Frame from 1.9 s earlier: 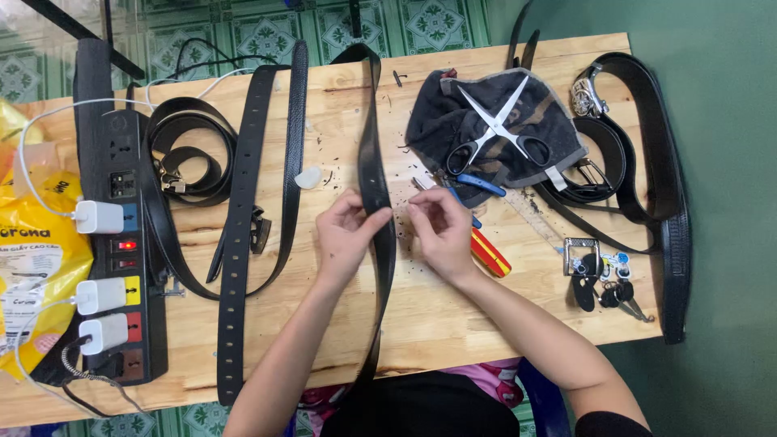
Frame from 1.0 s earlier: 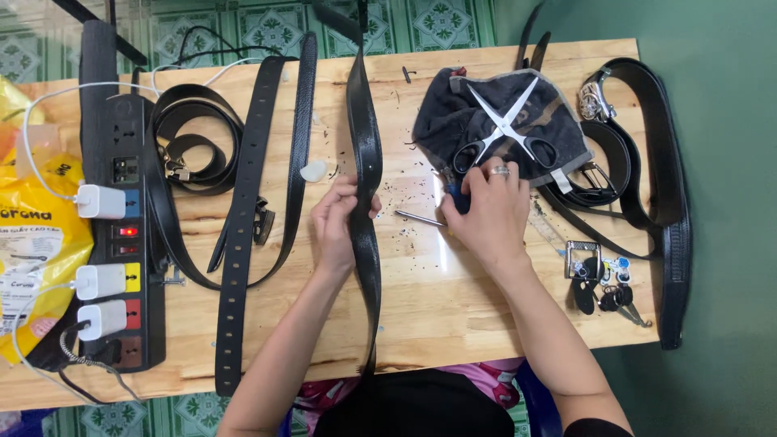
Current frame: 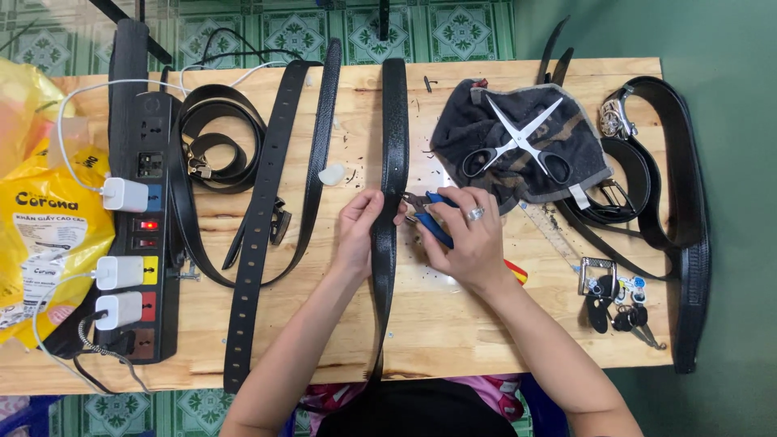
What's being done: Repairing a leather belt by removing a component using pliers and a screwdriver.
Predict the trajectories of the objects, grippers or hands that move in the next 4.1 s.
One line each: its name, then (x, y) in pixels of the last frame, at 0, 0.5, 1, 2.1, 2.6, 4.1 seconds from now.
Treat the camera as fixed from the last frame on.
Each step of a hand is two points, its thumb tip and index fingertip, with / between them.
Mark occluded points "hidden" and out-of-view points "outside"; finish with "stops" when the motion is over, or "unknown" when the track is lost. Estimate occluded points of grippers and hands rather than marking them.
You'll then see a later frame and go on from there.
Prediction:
red and yellow screwdriver: (509, 269) (509, 269) (509, 269) (509, 269) (494, 264) (510, 262)

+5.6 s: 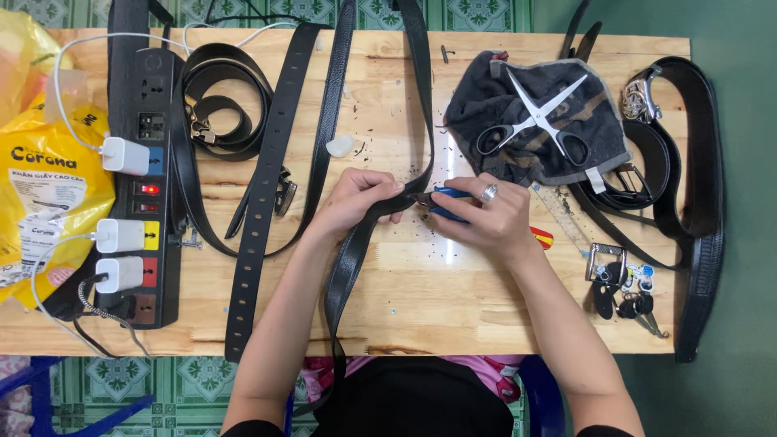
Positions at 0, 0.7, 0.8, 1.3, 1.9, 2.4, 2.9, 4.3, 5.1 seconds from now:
black leather belt strap: (391, 204) (395, 191) (395, 191) (396, 191) stops
blue-handled cutting pliers: (442, 200) (445, 196) (444, 195) (443, 195) (439, 199) (435, 199) (432, 200) (433, 201) (426, 200)
red and yellow screwdriver: (534, 235) (516, 232) stops
left hand: (403, 187)/(400, 203) (398, 174)/(401, 188) (399, 172)/(401, 186) (396, 176)/(401, 189) (402, 177)/(406, 189) (400, 174)/(405, 185) (404, 171)/(409, 178) (400, 169)/(409, 174) (403, 169)/(410, 171)
right hand: (430, 204)/(434, 199) (436, 198)/(436, 186) (435, 198)/(436, 185) (431, 197)/(435, 182) (425, 201)/(431, 189) (422, 199)/(431, 185) (422, 198)/(432, 186) (420, 197)/(433, 179) (416, 199)/(428, 186)

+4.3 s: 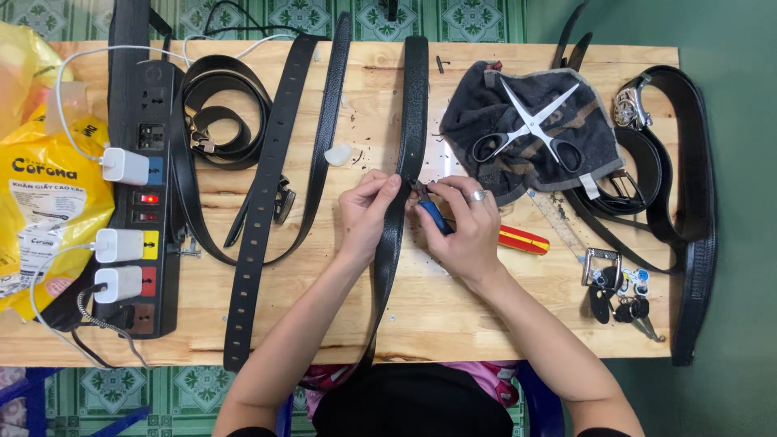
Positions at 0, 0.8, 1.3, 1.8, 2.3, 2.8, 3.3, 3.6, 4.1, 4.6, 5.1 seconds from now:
black leather belt strap: (398, 200) (398, 201) (395, 198) (398, 197) (393, 191) (390, 188) (388, 188) (388, 188) (394, 185) (400, 187) (403, 188)
left hand: (398, 177)/(406, 182) (400, 177)/(407, 178) (390, 175)/(403, 185) (396, 177)/(404, 187) (413, 193)/(395, 178) (411, 189)/(390, 177) (407, 190)/(390, 177) (408, 190)/(390, 176) (410, 189)/(398, 178) (409, 189)/(399, 182) (415, 190)/(406, 179)

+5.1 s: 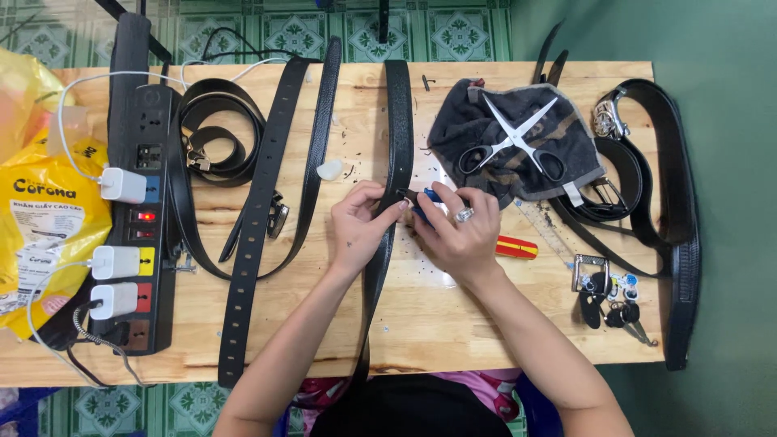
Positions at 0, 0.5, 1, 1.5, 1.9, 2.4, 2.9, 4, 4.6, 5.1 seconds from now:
blue-handled cutting pliers: (422, 204) (427, 208) (429, 206) (425, 207) (429, 211) (426, 209) (436, 210) (428, 219) (429, 219) (432, 211)

